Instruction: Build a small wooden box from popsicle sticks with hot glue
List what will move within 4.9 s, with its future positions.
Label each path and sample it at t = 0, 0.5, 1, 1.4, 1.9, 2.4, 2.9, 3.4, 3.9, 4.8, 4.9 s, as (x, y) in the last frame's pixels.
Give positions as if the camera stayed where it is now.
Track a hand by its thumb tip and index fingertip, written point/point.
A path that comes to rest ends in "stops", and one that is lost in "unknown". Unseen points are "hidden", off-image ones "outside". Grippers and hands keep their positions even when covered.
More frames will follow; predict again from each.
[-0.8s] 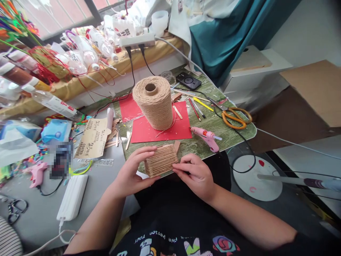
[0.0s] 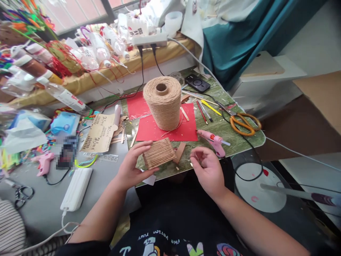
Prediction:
twine-wrapped wooden box: (159, 154) (167, 158) (171, 158) (172, 157) (173, 156) (170, 154) (168, 153) (165, 152) (163, 154) (150, 148) (150, 148)
left hand: (156, 169)/(151, 147) (159, 181)/(143, 150) (157, 182)/(151, 146) (160, 173)/(158, 145) (162, 172)/(159, 145) (161, 170)/(157, 143) (159, 169)/(157, 143) (162, 165)/(156, 142) (166, 167)/(153, 142) (127, 151)/(123, 148) (120, 146)/(119, 147)
right hand: (195, 159)/(195, 157) (167, 173)/(173, 147) (169, 169)/(178, 147) (168, 173)/(179, 146) (167, 171)/(180, 144) (180, 162)/(181, 144) (176, 161)/(178, 143) (180, 158)/(178, 143) (178, 165)/(177, 143) (183, 153)/(181, 158) (180, 155)/(179, 158)

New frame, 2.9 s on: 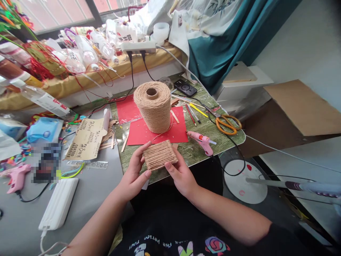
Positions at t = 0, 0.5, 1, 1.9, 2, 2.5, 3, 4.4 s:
twine-wrapped wooden box: (159, 155) (157, 155) (154, 157) (140, 153) stops
left hand: (152, 171)/(148, 146) (154, 168)/(147, 145) (158, 170)/(144, 146) (117, 157)/(113, 153) (109, 152)/(108, 153) (143, 198)/(142, 197) (143, 208)/(139, 217) (100, 188)/(99, 187)
right hand: (168, 162)/(168, 145) (171, 159)/(168, 145) (169, 166)/(167, 145) (174, 154)/(173, 159) (171, 157)/(170, 159) (172, 161)/(174, 169) (167, 175)/(166, 174) (170, 171)/(172, 170)

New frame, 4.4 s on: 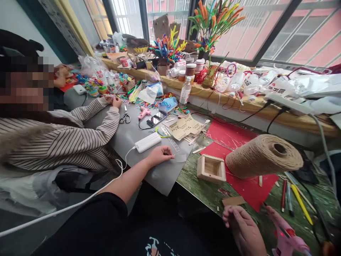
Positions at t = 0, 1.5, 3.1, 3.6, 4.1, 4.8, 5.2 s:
left hand: (175, 158)/(171, 156) (173, 146)/(170, 153) (189, 143)/(188, 144) (186, 136)/(184, 142) (190, 139)/(187, 141) (191, 141)/(191, 141) (189, 138)/(183, 145)

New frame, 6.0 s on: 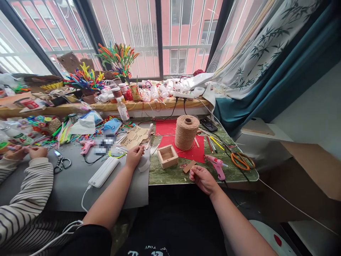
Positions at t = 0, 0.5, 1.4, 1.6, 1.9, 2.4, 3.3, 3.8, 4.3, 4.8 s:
twine-wrapped wooden box: (168, 156) (168, 156) (168, 156) (169, 154) (162, 147) (161, 148) (162, 147) (164, 150) (168, 153) (166, 157)
large spool of jute twine: (186, 132) (186, 132) (186, 132) (186, 132) (186, 132) (186, 132) (186, 132) (186, 132) (184, 131) (179, 121)
left hand: (143, 148)/(144, 152) (146, 150)/(144, 152) (159, 158)/(167, 143) (159, 156)/(166, 144) (152, 142)/(159, 137) (155, 139)/(159, 136) (162, 154)/(161, 133) (163, 158)/(166, 137) (162, 159)/(168, 140) (156, 162)/(164, 146)
right hand: (193, 169)/(193, 173) (192, 165)/(197, 174) (167, 170)/(180, 150) (163, 161)/(179, 144) (162, 147)/(175, 137) (162, 150)/(169, 142) (162, 157)/(172, 138) (164, 158)/(167, 134) (184, 133)/(183, 122) (179, 122)/(182, 114)

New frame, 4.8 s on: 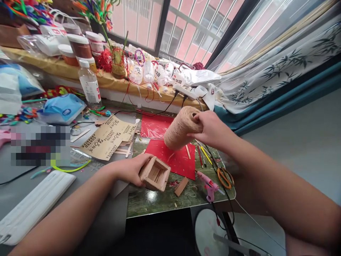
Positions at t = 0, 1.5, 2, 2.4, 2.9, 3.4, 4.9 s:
twine-wrapped wooden box: (155, 174) (158, 164) stops
large spool of jute twine: (181, 129) (169, 117) stops
pink hot glue gun: (208, 185) (211, 184) (195, 156) (186, 150) (189, 150) (191, 152) (192, 157)
left hand: (144, 188)/(156, 161) (154, 176)/(156, 151) stops
right hand: (187, 136)/(193, 126) (207, 190)/(208, 182) (193, 159)/(191, 154) (185, 155)/(185, 151) (189, 155)/(188, 152) (190, 157)/(185, 149) (198, 160)/(195, 152)

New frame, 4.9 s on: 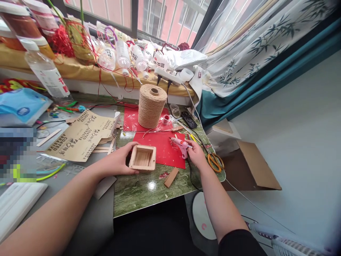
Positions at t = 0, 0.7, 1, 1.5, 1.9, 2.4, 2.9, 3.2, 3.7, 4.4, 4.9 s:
twine-wrapped wooden box: (143, 159) (143, 158) (144, 156) (140, 156) (145, 151) (144, 153) (146, 150) (140, 153) (143, 154) (144, 155) (141, 157)
wooden popsicle stick: hidden (207, 137) (172, 153) hidden hidden hidden hidden (163, 160) stops
left hand: (138, 172)/(139, 144) (137, 174)/(139, 139) (137, 171)/(140, 142) (132, 154)/(139, 142) (137, 161)/(137, 137) (136, 156)/(136, 141) (137, 159)/(139, 140) (138, 165)/(137, 137) (135, 165)/(138, 141) (131, 153)/(135, 140) (131, 162)/(134, 139)
right hand: (187, 148)/(184, 141) (202, 143)/(202, 142) (174, 162)/(172, 157) (151, 167)/(161, 144) (153, 154)/(153, 145) (146, 166)/(149, 149) (146, 160)/(146, 148) (138, 167)/(144, 148) (140, 169)/(147, 148) (142, 166)/(148, 147) (138, 170)/(146, 150)

